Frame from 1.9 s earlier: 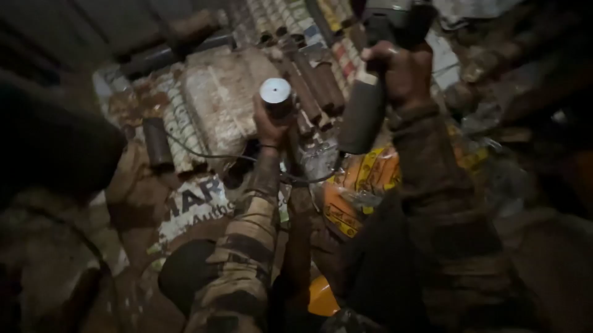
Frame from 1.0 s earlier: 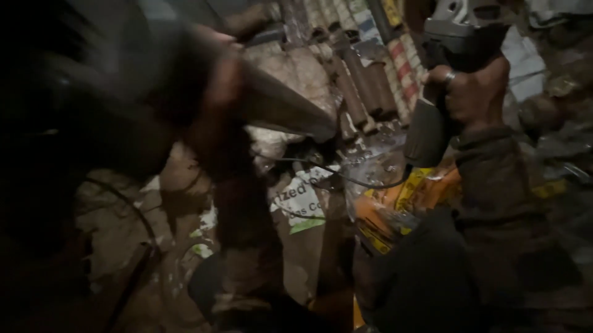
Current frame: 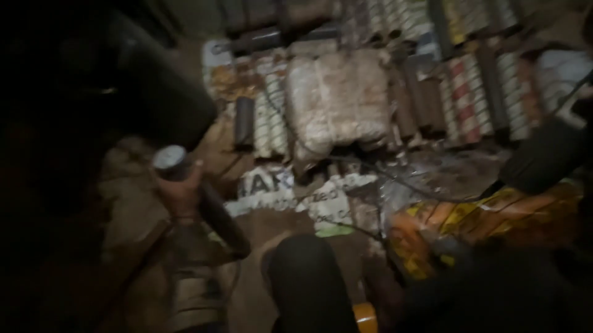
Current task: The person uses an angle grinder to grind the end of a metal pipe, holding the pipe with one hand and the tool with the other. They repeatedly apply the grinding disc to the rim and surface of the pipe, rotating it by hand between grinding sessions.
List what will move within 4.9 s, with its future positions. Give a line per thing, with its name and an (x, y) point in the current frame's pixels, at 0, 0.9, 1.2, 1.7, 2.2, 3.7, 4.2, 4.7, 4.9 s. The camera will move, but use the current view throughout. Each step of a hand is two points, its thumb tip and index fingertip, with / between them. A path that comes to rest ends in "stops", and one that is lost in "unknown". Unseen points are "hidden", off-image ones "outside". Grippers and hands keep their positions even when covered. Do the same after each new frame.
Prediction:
angle grinder: (570, 130) (519, 80) (478, 75) (497, 72) (473, 56) (562, 75) (576, 89) (586, 99) outside
long polished steel pipe: (202, 202) (232, 84) (243, 91) (251, 119) (327, 37) stops
left hand: (204, 156)/(171, 150) (238, 98)/(213, 88) (243, 113)/(222, 104) (290, 175)/(281, 160) (263, 141)/(257, 131) (458, 113)/(446, 105) (466, 122)/(458, 113) stops
right hand: (468, 93)/(483, 83) (460, 84)/(477, 57) (459, 90)/(478, 54) (486, 84)/(491, 56) (446, 80)/(456, 82) (553, 68)/(566, 75) (558, 84)/(569, 96) (572, 93)/(583, 109) (584, 81)/(591, 96)

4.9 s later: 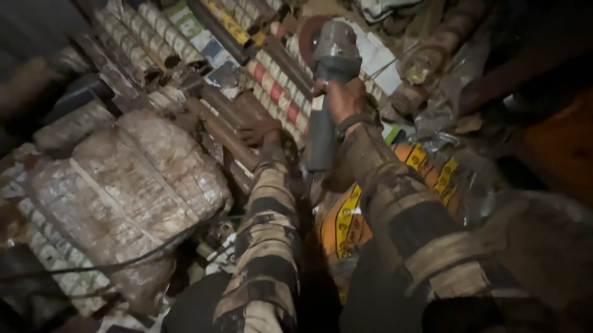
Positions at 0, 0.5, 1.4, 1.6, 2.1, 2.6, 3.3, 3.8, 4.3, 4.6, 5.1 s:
angle grinder: (330, 85) (335, 82) (294, 72) (297, 79) (308, 67) (302, 83) (221, 93) (222, 87) (209, 85) (238, 79) (175, 71)
rusty metal pipe with cross hole: (232, 115) (232, 115) (236, 119) (226, 115) (230, 119) (197, 138) (108, 189) (87, 204) (96, 184) (111, 177) (99, 192)
left hand: (278, 134)/(270, 130) (279, 133)/(273, 130) (271, 140)/(268, 131) (275, 145)/(269, 132) (257, 123)/(249, 119) (206, 122)/(204, 126) (105, 242)/(73, 220) (43, 282)/(28, 286) (92, 215)/(72, 208) (119, 210)/(91, 202) (103, 242)/(60, 229)
right hand: (317, 92)/(331, 93) (322, 90)/(341, 90) (284, 77)/(290, 63) (286, 83)/(297, 60) (295, 74)/(309, 74) (293, 80)/(302, 85) (206, 76)/(217, 81) (214, 78)/(227, 87) (189, 88)/(198, 94) (229, 78)/(238, 71) (163, 84)/(184, 75)

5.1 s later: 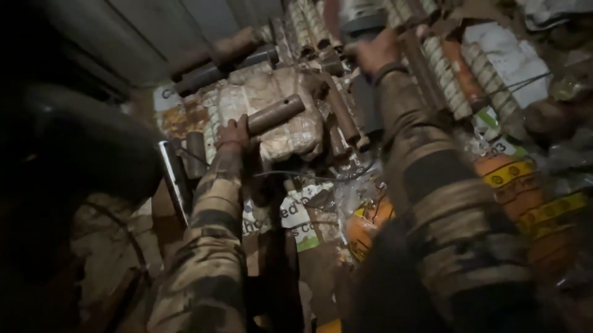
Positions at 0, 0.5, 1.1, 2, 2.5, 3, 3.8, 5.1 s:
angle grinder: (363, 42) (323, 104) (299, 108) (304, 128) (316, 124) (333, 109) (345, 108) (299, 131)
rusty metal pipe with cross hole: (269, 117) (265, 135) (253, 138) (259, 147) (262, 146) (273, 141) (273, 142) (259, 147)
left hand: (259, 140)/(245, 120) (250, 152)/(231, 136) (240, 154)/(229, 144) (249, 163)/(236, 146) stops
right hand: (351, 47)/(367, 48) (317, 118)/(337, 106) (295, 122)/(305, 105) (307, 142)/(317, 121) (316, 135)/(327, 124) (330, 126)/(345, 114) (345, 123)/(358, 111) (303, 145)/(313, 124)

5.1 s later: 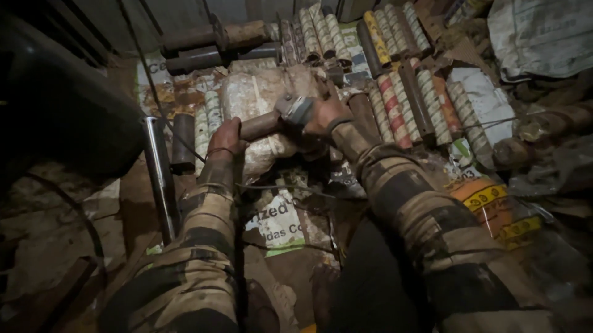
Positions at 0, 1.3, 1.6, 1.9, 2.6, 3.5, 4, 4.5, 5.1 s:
angle grinder: (304, 115) (346, 96) (343, 97) (321, 107) (322, 108) (346, 100) (328, 102) (326, 103) (309, 110)
rusty metal pipe with cross hole: (262, 126) (279, 119) (278, 121) (273, 126) (274, 127) (278, 126) (276, 124) (275, 125) (272, 130)
right hand: (308, 128)/(318, 109) (344, 112)/(361, 98) (343, 112)/(355, 102) (326, 126)/(337, 112) (325, 127)/(336, 115) (347, 115)/(361, 103) (332, 119)/(346, 108) (330, 121)/(340, 110) (313, 129)/(322, 108)

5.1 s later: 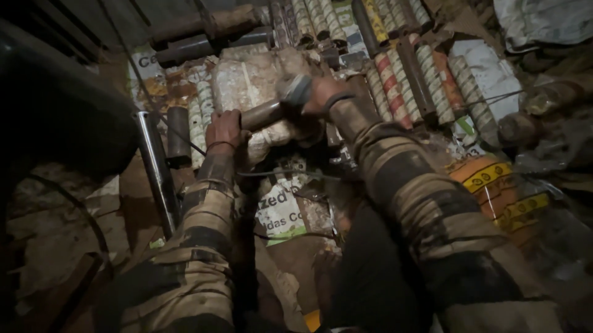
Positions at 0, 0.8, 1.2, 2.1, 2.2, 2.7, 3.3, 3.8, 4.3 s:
angle grinder: (301, 93) (343, 79) (337, 82) (302, 96) (311, 94) (304, 92) (327, 84) (299, 92) (312, 89)
right hand: (305, 112)/(314, 90) (342, 96)/(356, 86) (339, 99)/(351, 88) (309, 112)/(313, 97) (317, 110)/(324, 93) (309, 113)/(318, 93) (328, 103)/(334, 88) (304, 111)/(315, 94) (314, 110)/(326, 92)

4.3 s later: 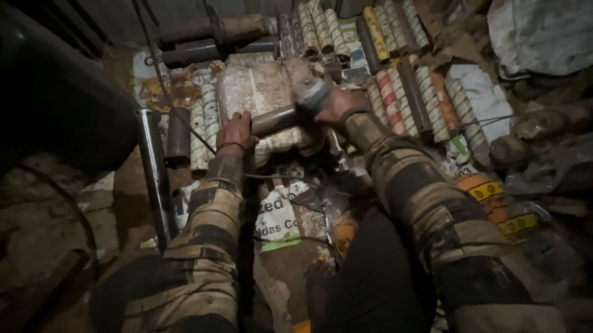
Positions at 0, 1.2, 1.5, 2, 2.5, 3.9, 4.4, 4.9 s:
angle grinder: (319, 98) (334, 92) (308, 102) (333, 94) (302, 105) (313, 109) (336, 97) (312, 104)
right hand: (320, 118)/(332, 102) (334, 106)/(347, 98) (311, 117)/(318, 104) (333, 111)/(344, 101) (310, 121)/(312, 103) (323, 124)/(334, 116) (338, 114)/(347, 103) (320, 119)/(330, 89)

